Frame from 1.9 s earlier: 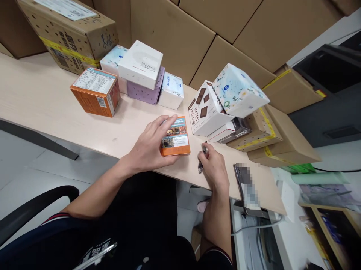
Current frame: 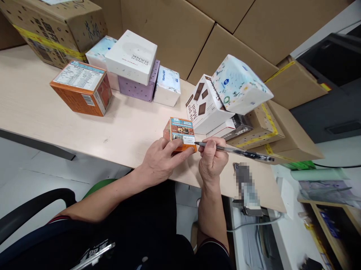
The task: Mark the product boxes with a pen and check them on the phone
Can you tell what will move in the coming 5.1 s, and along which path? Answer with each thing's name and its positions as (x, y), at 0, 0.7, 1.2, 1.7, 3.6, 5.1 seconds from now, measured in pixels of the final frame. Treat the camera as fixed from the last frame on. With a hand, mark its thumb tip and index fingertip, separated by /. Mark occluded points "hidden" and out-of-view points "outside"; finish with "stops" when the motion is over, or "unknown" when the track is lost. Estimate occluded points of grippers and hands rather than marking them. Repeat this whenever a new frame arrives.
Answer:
black pen: (235, 151) (234, 151) (217, 156) (198, 154) (194, 158) (194, 158)
dark smartphone: (246, 186) (246, 186) (246, 186) (246, 186) (222, 185) (191, 169)
left hand: (179, 151)/(194, 148) (178, 152)/(193, 148) (177, 150)/(191, 146) (179, 149)/(186, 147) (176, 152)/(184, 148) unknown
right hand: (210, 141)/(201, 143) (210, 141)/(201, 143) (212, 142)/(210, 137) (201, 152)/(194, 143) (243, 181)/(213, 163) (211, 158)/(177, 151)

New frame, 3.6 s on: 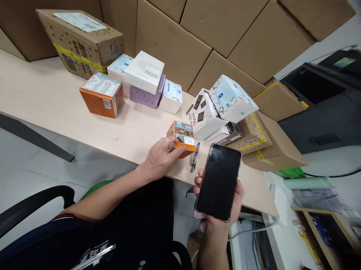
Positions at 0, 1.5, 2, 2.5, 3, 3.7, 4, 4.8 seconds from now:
orange Binking box: (182, 138) hidden (177, 132) (177, 132) (181, 135) (181, 137) (182, 136) (185, 139)
dark smartphone: (218, 182) (191, 163) (195, 164) (195, 163) (202, 164) (232, 175) (230, 174) (237, 182)
right hand: (236, 178)/(210, 163) (208, 156)/(179, 149) (212, 157)/(178, 153) (212, 154)/(183, 149) (221, 156)/(196, 148) (226, 176)/(241, 170) (225, 171)/(233, 169) (175, 151)/(187, 138)

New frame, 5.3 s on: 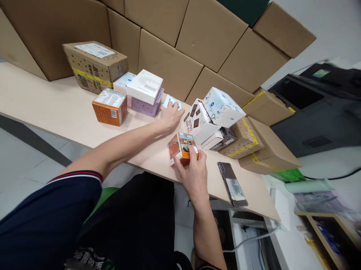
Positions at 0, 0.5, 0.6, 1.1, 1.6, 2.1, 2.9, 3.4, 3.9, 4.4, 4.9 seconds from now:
orange Binking box: (183, 148) (180, 129) (181, 122) stops
black pen: (191, 168) (191, 168) (191, 168) (191, 168) (191, 168) (191, 168) (192, 165) (228, 151) (209, 133) (205, 134) (201, 133)
white and blue Manhua tissue pack: (172, 105) (144, 137) (143, 137) (164, 145) (172, 140) (172, 145) (173, 140) (175, 145) (176, 143) stops
left hand: (178, 117)/(181, 113) (138, 154)/(138, 135) (141, 155)/(135, 131) (151, 158)/(149, 127) (157, 142)/(156, 123) (153, 136)/(157, 127) (157, 140)/(162, 137) (162, 147)/(167, 142) (181, 156)/(184, 146) (182, 155)/(181, 145) (183, 156)/(181, 145)
right hand: (175, 157)/(187, 145) (175, 137)/(182, 128) (177, 129)/(181, 123) (182, 140)/(178, 143) (194, 144)/(194, 141) (193, 144)/(187, 144) (191, 152)/(191, 149) (219, 146)/(223, 142) (197, 127)/(193, 131) (190, 133)/(188, 139) (187, 134)/(185, 140)

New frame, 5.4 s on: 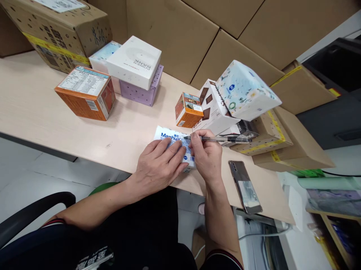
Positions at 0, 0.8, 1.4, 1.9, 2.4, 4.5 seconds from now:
black pen: (219, 139) (207, 161) (201, 174) stops
dark smartphone: (245, 187) (245, 187) (241, 177) (238, 179) (256, 202) hidden
left hand: (187, 161)/(185, 147) (188, 163)/(185, 150) (185, 164)/(184, 156) stops
right hand: (194, 133)/(192, 140) (200, 164)/(205, 164) (231, 175)/(251, 170) (231, 178)/(243, 171) (268, 201)/(237, 173) unknown

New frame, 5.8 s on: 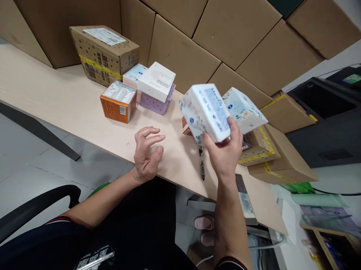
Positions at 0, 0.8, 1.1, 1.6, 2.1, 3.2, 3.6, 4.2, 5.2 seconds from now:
black pen: (201, 162) (201, 162) (201, 162) hidden hidden hidden hidden (203, 162) (231, 153)
white and blue Manhua tissue pack: (205, 114) (201, 104) (204, 106) stops
orange Binking box: (119, 102) (118, 99) (150, 127) (181, 148) (181, 145) (180, 145) (181, 142) (181, 146) (187, 152)
left hand: (160, 148)/(164, 138) (132, 113)/(118, 96) (145, 136)/(143, 118) (168, 162)/(171, 124) (173, 144)/(169, 130) (174, 144)/(173, 132) (178, 159)/(171, 123) (174, 138)/(170, 132) (181, 168)/(188, 143)
right hand: (204, 135)/(225, 117) (194, 107)/(207, 108) (201, 124)/(206, 120) (203, 149)/(195, 147) (202, 149)/(193, 142) (201, 150)/(196, 139) (191, 152)/(194, 137) (201, 157)/(201, 151) (238, 150)/(231, 146)

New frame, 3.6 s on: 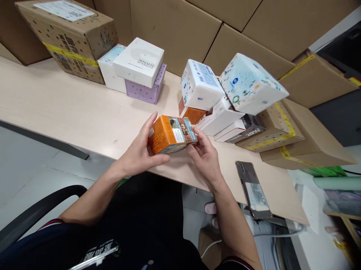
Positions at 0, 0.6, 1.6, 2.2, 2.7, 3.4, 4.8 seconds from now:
black pen: hidden (203, 154) (233, 144) (232, 131) (222, 134) (217, 132) (202, 151)
orange Binking box: (172, 134) (171, 140) (178, 147) (178, 146) (177, 144) (177, 144) (180, 144)
left hand: (168, 156)/(158, 113) (160, 131)/(160, 124) (175, 165)/(178, 135) (184, 167)/(186, 151) (188, 161)/(187, 149) (187, 161)/(187, 150) (181, 160)/(184, 150)
right hand: (186, 145)/(189, 127) (202, 148)/(201, 141) (243, 138)/(235, 134) (229, 124)/(222, 124) (198, 125)/(199, 130) (194, 126)/(195, 135) (210, 151)/(216, 154)

